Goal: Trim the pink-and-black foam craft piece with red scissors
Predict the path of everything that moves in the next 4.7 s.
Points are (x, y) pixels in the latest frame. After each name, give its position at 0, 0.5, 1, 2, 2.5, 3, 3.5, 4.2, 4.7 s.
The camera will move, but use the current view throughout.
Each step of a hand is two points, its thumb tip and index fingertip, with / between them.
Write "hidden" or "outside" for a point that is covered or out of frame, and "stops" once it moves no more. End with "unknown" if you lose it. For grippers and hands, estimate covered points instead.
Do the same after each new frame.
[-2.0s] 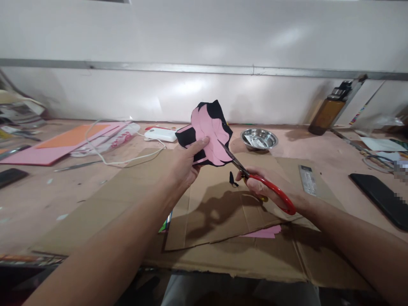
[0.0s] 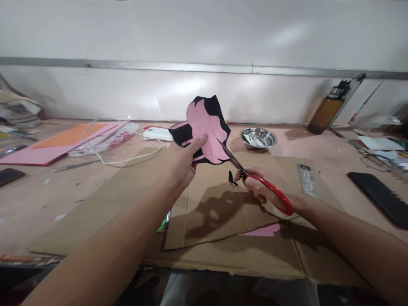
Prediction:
pink-and-black foam craft piece: (203, 130) (204, 132) (204, 131) (204, 129) (207, 132) (208, 133) (207, 132) (211, 136) (211, 136)
left hand: (211, 136)/(201, 125) (213, 137)/(202, 131) (212, 137)/(201, 129) (214, 140)/(203, 128) (219, 144)/(208, 136) (219, 144)/(209, 134) (218, 144)/(208, 134) (221, 148)/(210, 142) (222, 148)/(212, 146)

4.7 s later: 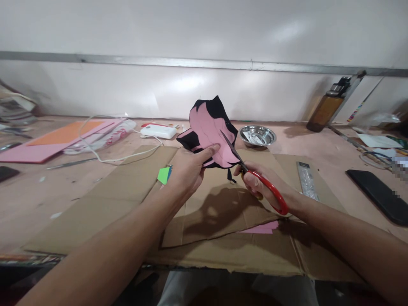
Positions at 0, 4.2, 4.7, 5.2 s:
pink-and-black foam craft piece: (210, 133) (220, 153) stops
red-handled scissors: (253, 176) (258, 170) stops
left hand: (220, 145)/(210, 143) (223, 146)/(221, 138) (224, 147)/(222, 136) (225, 147)/(224, 135)
right hand: (242, 178)/(237, 180) (248, 171)/(255, 186) (250, 169)/(258, 188) (248, 168)/(256, 186)

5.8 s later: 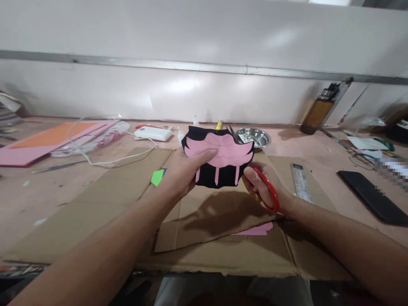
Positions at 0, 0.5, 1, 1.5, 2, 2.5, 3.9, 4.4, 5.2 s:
pink-and-black foam craft piece: (219, 156) (216, 153) (199, 143) (216, 156) (217, 157) (217, 158) (226, 178) (233, 168) (205, 146)
red-handled scissors: (254, 171) (254, 171) (249, 168) (250, 182) (250, 182) (250, 182) (250, 182) (250, 182) (246, 180)
left hand: (220, 150)/(217, 138) (217, 150)/(215, 142) (204, 138)/(199, 137) (216, 151)/(217, 147) (219, 153)/(219, 149) (218, 153)/(219, 150) (231, 175)/(226, 174) (230, 163)/(231, 160) (206, 145)/(202, 143)
right hand: (241, 170)/(250, 184) (242, 170)/(244, 181) (241, 172)/(241, 167) (248, 153)/(239, 158) (244, 161)/(241, 160) (245, 162)/(242, 162) (237, 167)/(238, 161) (242, 163)/(240, 162) (246, 185)/(242, 178)

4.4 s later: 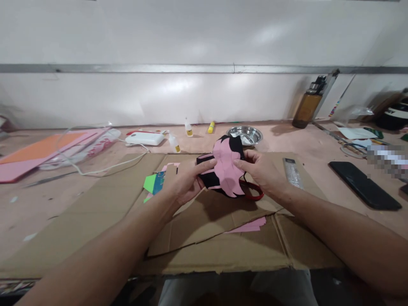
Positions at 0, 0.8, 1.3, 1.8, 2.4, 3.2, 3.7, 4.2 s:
pink-and-black foam craft piece: (224, 167) (194, 148) (195, 147) (190, 149) (193, 145) (189, 145) (187, 145) (209, 156)
red-handled scissors: (249, 186) (239, 178) (245, 158) (241, 168) (244, 166) (242, 168) (241, 170) (242, 166)
left hand: (219, 163)/(221, 159) (196, 147)/(191, 144) (196, 147)/(191, 144) (191, 146)/(188, 146) (190, 144)/(181, 137) (184, 140)/(184, 132) (184, 142)/(187, 134) (202, 152)/(204, 145)
right hand: (232, 161)/(231, 161) (239, 182)/(235, 176) (238, 165)/(232, 151) (227, 171)/(228, 173) (231, 170)/(231, 170) unknown

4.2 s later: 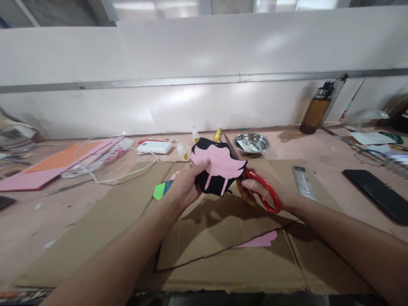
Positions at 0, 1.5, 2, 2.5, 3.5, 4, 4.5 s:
pink-and-black foam craft piece: (217, 165) (218, 165) (217, 164) (215, 164) (212, 163) (207, 162) (206, 163)

